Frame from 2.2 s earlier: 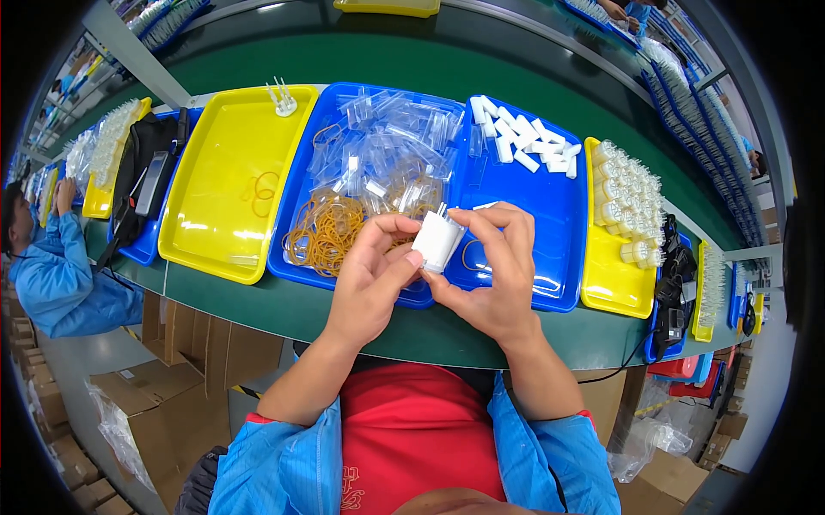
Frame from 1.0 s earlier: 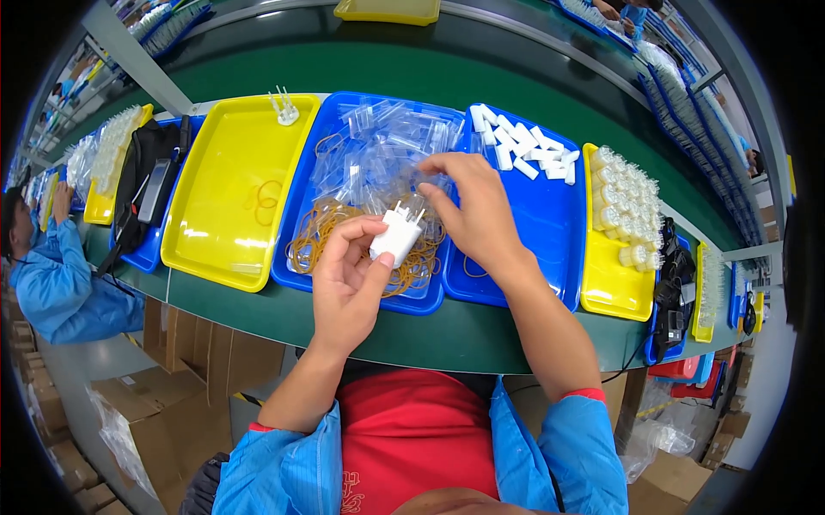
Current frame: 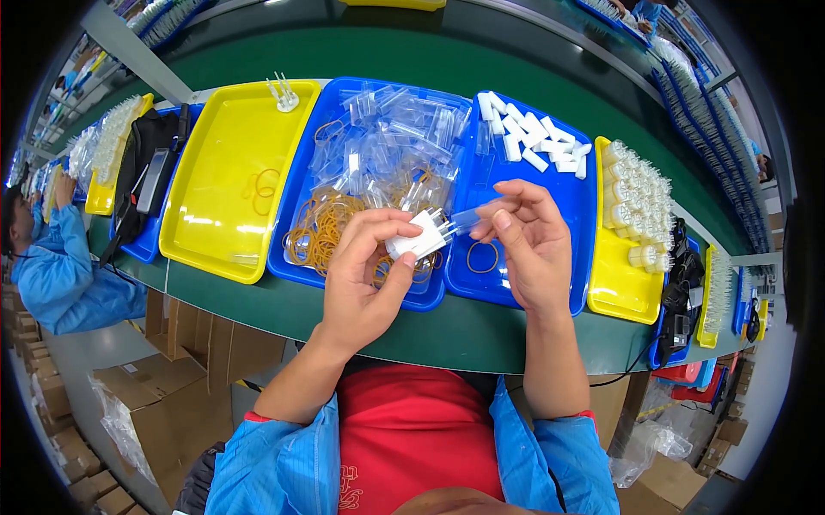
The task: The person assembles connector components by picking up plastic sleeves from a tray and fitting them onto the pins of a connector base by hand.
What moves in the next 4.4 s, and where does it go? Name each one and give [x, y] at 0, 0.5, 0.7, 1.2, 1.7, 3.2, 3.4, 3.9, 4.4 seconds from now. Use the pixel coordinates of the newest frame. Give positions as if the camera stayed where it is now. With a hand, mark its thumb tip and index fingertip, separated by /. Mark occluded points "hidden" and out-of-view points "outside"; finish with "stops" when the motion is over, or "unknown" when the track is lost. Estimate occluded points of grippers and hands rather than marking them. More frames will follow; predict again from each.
clear plastic sleeve: [476, 215] [478, 222] [469, 224] [466, 233] [462, 237] [455, 240] [455, 240] stops
right hand: [496, 216]/[493, 195] [493, 221]/[490, 204] [485, 231]/[484, 211] [474, 242]/[472, 217] [472, 247]/[470, 222] [462, 254]/[459, 222] [461, 255]/[458, 223] [463, 256]/[456, 228] [462, 261]/[456, 231]

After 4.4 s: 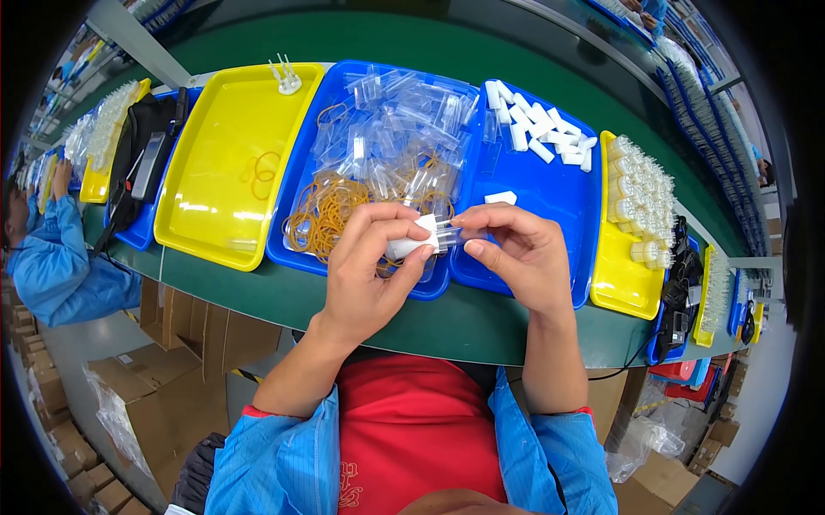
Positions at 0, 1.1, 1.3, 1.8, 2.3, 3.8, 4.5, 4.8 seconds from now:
white connector base with pins: [415, 237] [415, 223] [425, 227] [434, 234] [438, 232] [433, 240] [430, 264] [430, 278]
clear plastic sleeve: [459, 234] [451, 208] [457, 205] [452, 213] [451, 225] [444, 248] hidden hidden
left hand: [424, 249]/[419, 231] [424, 239]/[404, 222] [432, 239]/[408, 232] [435, 254]/[419, 242] [422, 254]/[408, 217] [424, 264]/[412, 214] [408, 270]/[417, 237] [413, 278]/[419, 243]
right hand: [468, 249]/[463, 219] [438, 267]/[472, 183] [428, 264]/[475, 179] [441, 264]/[464, 183] [442, 264]/[462, 191] [478, 246]/[489, 197] [473, 302]/[470, 266] [485, 305]/[479, 273]

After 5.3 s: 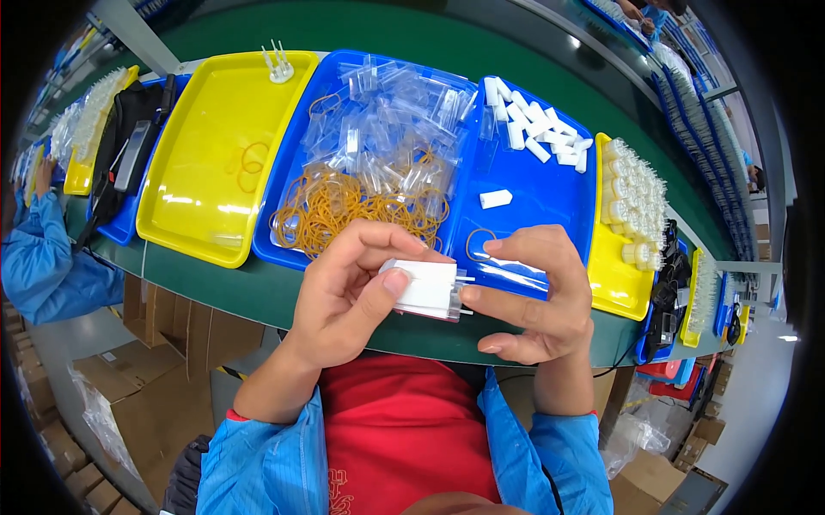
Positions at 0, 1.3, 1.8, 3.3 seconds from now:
white connector base with pins: [423, 287] [383, 239] [385, 234] [395, 228]
clear plastic sleeve: hidden [408, 191] [465, 210] [471, 218]
left hand: [402, 277]/[413, 245] [377, 261]/[379, 228] [380, 256]/[382, 224] [385, 249]/[397, 219]
right hand: [476, 345]/[468, 295] [419, 209]/[411, 187] [472, 223]/[470, 197] [479, 228]/[485, 199]

